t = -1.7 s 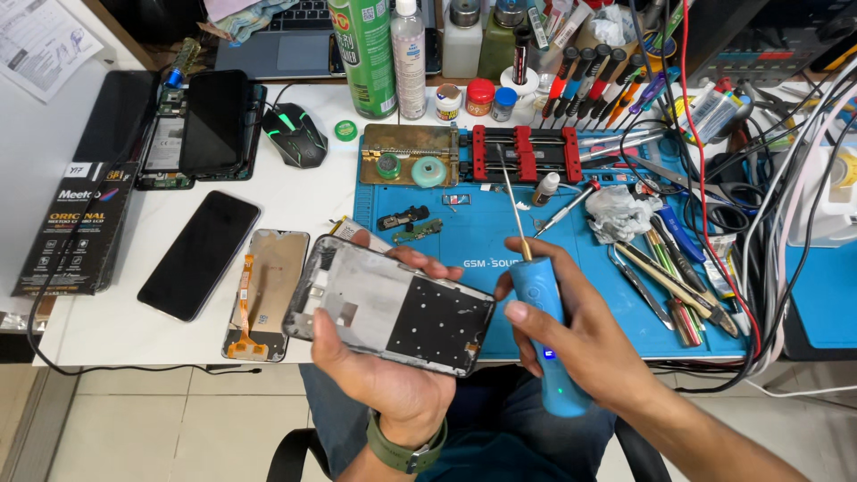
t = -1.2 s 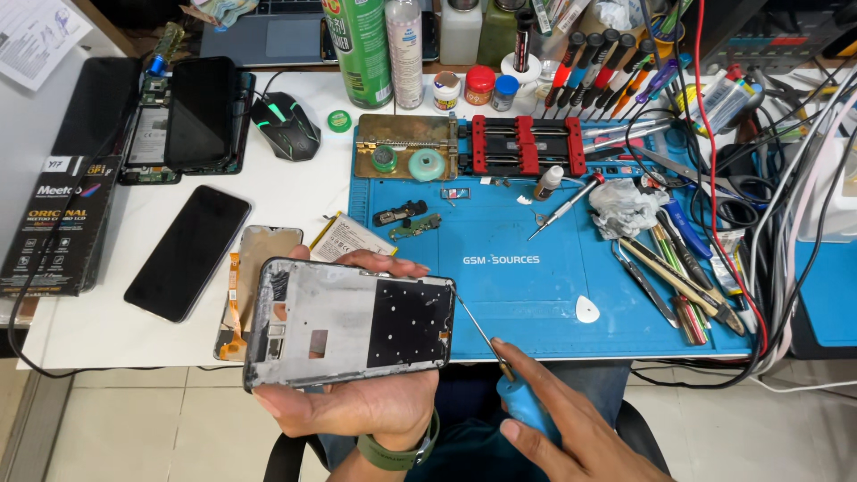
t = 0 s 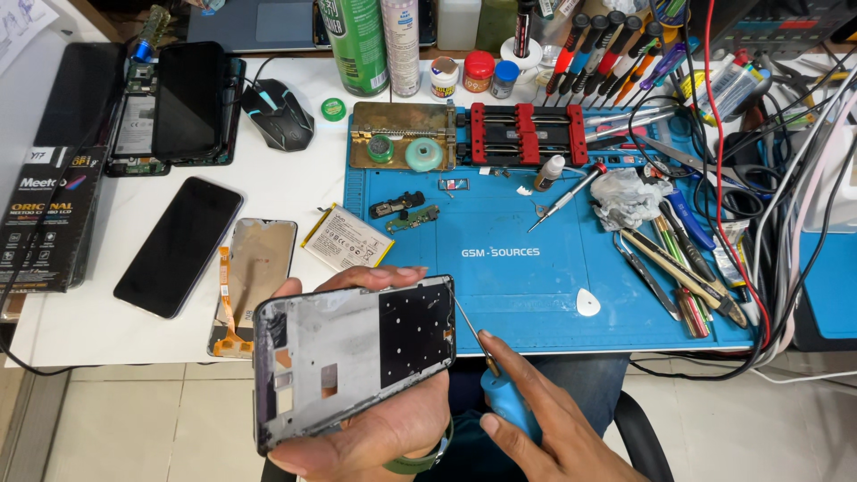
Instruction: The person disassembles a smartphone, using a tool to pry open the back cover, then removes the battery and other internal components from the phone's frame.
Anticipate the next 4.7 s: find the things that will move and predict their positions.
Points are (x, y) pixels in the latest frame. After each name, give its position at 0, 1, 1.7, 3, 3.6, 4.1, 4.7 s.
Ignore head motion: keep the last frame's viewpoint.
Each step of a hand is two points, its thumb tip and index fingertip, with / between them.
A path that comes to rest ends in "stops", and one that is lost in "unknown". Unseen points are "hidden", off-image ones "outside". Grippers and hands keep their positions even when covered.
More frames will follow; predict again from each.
silver and black phone frame: (355, 359) (360, 376) (346, 276) (386, 396) (333, 343) (344, 379) (338, 386)
blue rotary glue remover tool: (501, 388) (496, 389) (552, 379) (513, 378) (515, 378) (502, 380) (496, 388)
left hand: (286, 469)/(289, 294) (294, 349)/(347, 310) (226, 295)/(346, 211) (359, 452)/(304, 351) (247, 444)/(318, 270) (278, 321)/(381, 310) (320, 454)/(262, 344)
right hand: (484, 420)/(482, 336) (480, 420)/(481, 337) (548, 411)/(518, 336) (505, 417)/(491, 334) (509, 410)/(491, 331) (492, 417)/(483, 333) (488, 422)/(480, 339)

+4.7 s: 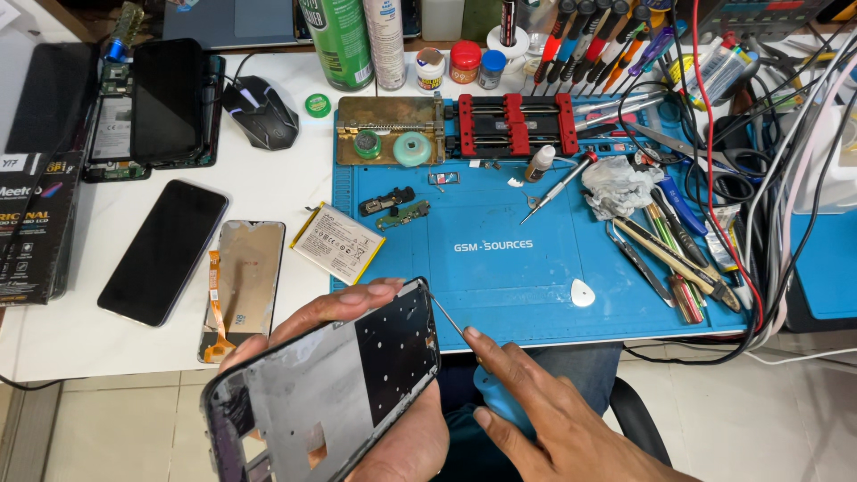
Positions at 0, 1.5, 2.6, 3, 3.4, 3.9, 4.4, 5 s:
silver and black phone frame: (325, 391) (328, 287) (312, 314) (310, 324) (331, 307) (358, 303) (379, 311) (388, 323)
blue rotary glue remover tool: (491, 383) (547, 392) (541, 413) (541, 406) (547, 395) (540, 379) (538, 378) (533, 382)
left hand: (307, 463)/(244, 351) (195, 295)/(341, 226) (168, 367)/(299, 233) (168, 401)/(261, 233) (194, 335)/(341, 237) (238, 311)/(349, 229) (259, 316)/(358, 234) (268, 333)/(363, 240)
right hand: (484, 418)/(474, 334) (552, 428)/(512, 357) (542, 449)/(506, 372) (541, 444)/(507, 365) (547, 432)/(513, 355) (541, 418)/(511, 341) stops

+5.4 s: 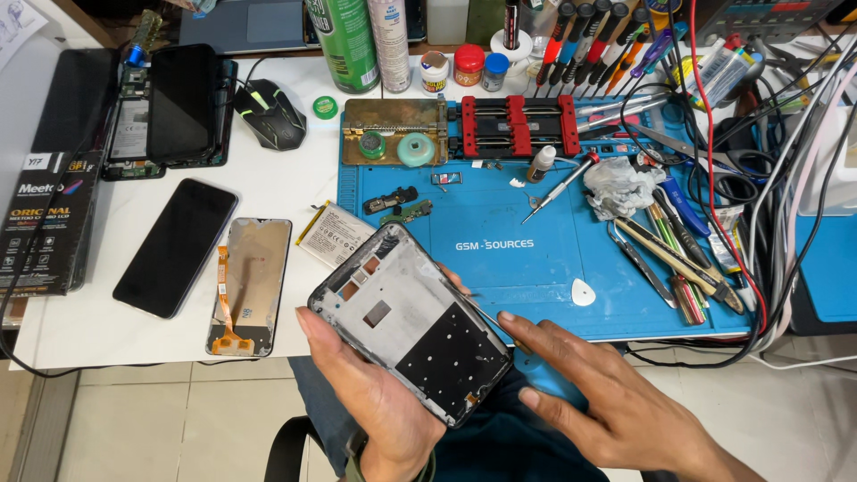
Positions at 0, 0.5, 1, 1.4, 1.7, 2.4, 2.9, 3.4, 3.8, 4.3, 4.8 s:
silver and black phone frame: (410, 324) (406, 329) (403, 335) (354, 329) (386, 339) (378, 333) (394, 329) (417, 343) (406, 344) (409, 336) (405, 335)
blue rotary glue remover tool: (530, 363) (524, 369) (523, 371) (523, 389) (514, 376) (520, 371) (528, 368) (525, 358) (516, 370) (516, 362) (520, 364)
left hand: (303, 325)/(383, 251) (304, 350)/(381, 263) (298, 359)/(358, 263) (240, 374)/(301, 256) (277, 379)/(351, 272) (283, 357)/(353, 271) (294, 330)/(369, 262) (330, 349)/(339, 294) (311, 349)/(386, 274) (310, 351)/(404, 274) (305, 347)/(384, 270)
right hand: (534, 410)/(513, 329) (529, 412)/(509, 333) (525, 415)/(501, 334) (524, 425)/(499, 345) (518, 415)/(496, 333) (520, 409)/(495, 332) (529, 408)/(504, 334) (522, 398)/(504, 320) (513, 403)/(497, 328) (510, 397)/(496, 321) (515, 399)/(501, 322)

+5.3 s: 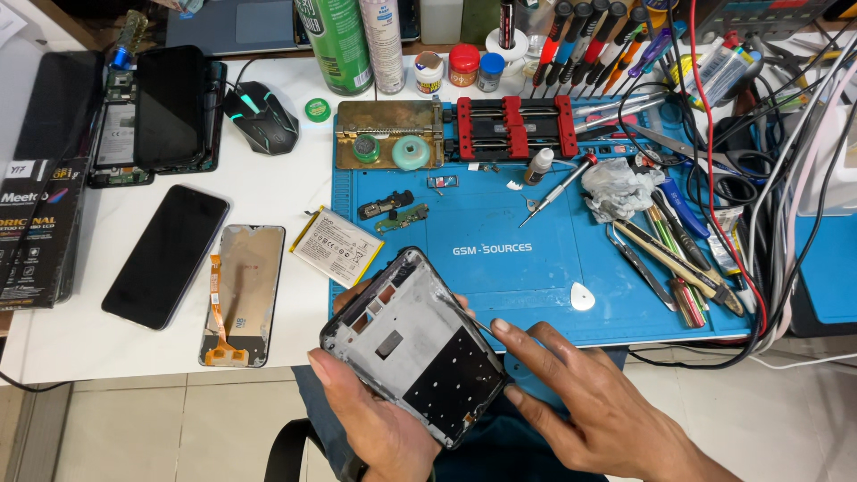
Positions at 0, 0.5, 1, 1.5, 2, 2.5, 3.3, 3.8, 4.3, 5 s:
silver and black phone frame: (414, 347) (433, 381) (462, 395) (460, 398) (454, 402) (445, 398) (458, 397) stops
blue rotary glue remover tool: (520, 367) (511, 412) (528, 432) (532, 436) (538, 440) (533, 435) (530, 449) stops
left hand: (315, 367)/(407, 285) (377, 401)/(381, 324) (469, 418)/(404, 365) (451, 436)/(390, 392) (420, 453)/(375, 411) (355, 432)/(410, 385) (370, 426)/(416, 385) (376, 425)/(421, 385) (376, 420)/(427, 380) (377, 417)/(427, 376)
right hand: (515, 402)/(504, 325) (512, 453)/(505, 358) (521, 473)/(497, 403) outside/(497, 409) outside/(502, 408) outside/(512, 387) outside/(508, 408) outside/(509, 408) outside/(509, 408) outside/(508, 405)

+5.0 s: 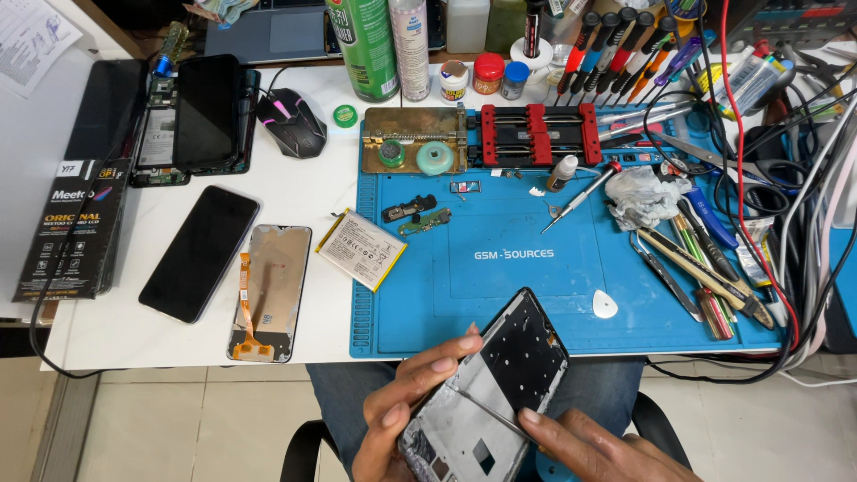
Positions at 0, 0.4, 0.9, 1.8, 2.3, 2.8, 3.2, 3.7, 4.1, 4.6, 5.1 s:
silver and black phone frame: (485, 395) (484, 394) (483, 394) (486, 397) (479, 395) (474, 327) (458, 311) stops
blue rotary glue remover tool: (548, 457) (547, 457) (547, 457) (549, 457) (564, 441) (637, 403) (588, 402) (538, 411) (531, 420) (542, 428) (524, 442)
left hand: (398, 414)/(448, 376) (400, 418)/(450, 370) (397, 419)/(450, 374) (399, 419)/(452, 378) (405, 432)/(411, 394) (481, 387)/(412, 304) (459, 367)/(399, 290) (515, 336)/(560, 328) (494, 332)/(539, 343) (508, 357)/(551, 363) (469, 356)/(514, 370)
right hand: outside/(525, 412) outside/(524, 410) outside/(524, 407) outside/(527, 410) outside/(539, 379) (625, 449)/(630, 359) (575, 444)/(579, 356) (517, 445)/(528, 366) (511, 453)/(522, 375) (523, 448)/(525, 392) (505, 457)/(509, 402)

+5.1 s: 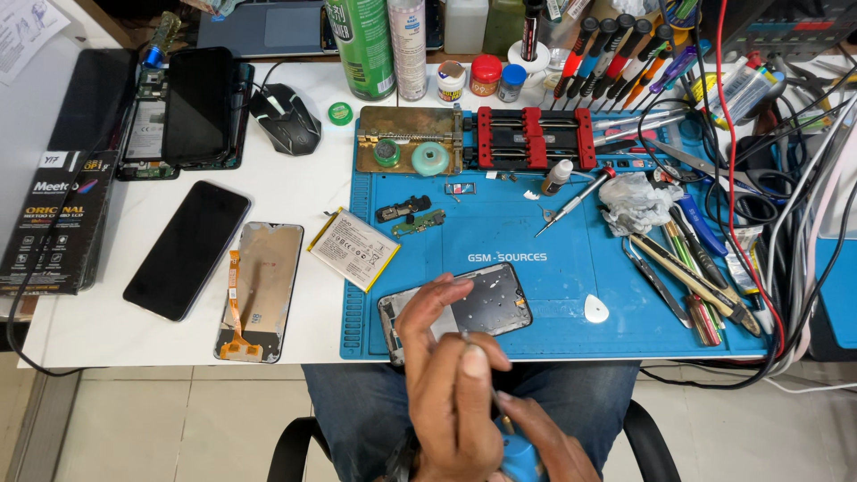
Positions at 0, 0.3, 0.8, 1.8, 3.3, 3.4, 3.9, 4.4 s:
silver and black phone frame: (455, 313) (455, 313) (455, 313) (455, 313) (455, 313) (455, 313) (451, 314) (366, 342)
blue rotary glue remover tool: (514, 445) (530, 439) (517, 433) (545, 398) (566, 351) (564, 352) (549, 394) (518, 420)
left hand: (462, 358)/(506, 373) (499, 371)/(539, 366) (473, 361)/(514, 363) (321, 333)/(384, 359) (340, 391)/(342, 367) (361, 433)/(372, 412) (429, 375)/(360, 282) (288, 350)/(312, 254)
right hand: (495, 459)/(499, 404) (528, 424)/(510, 388) (504, 441)/(513, 392) (518, 428)/(547, 366) (538, 370)/(561, 304) (545, 377)/(562, 310) (529, 418)/(542, 351) (504, 450)/(504, 370)

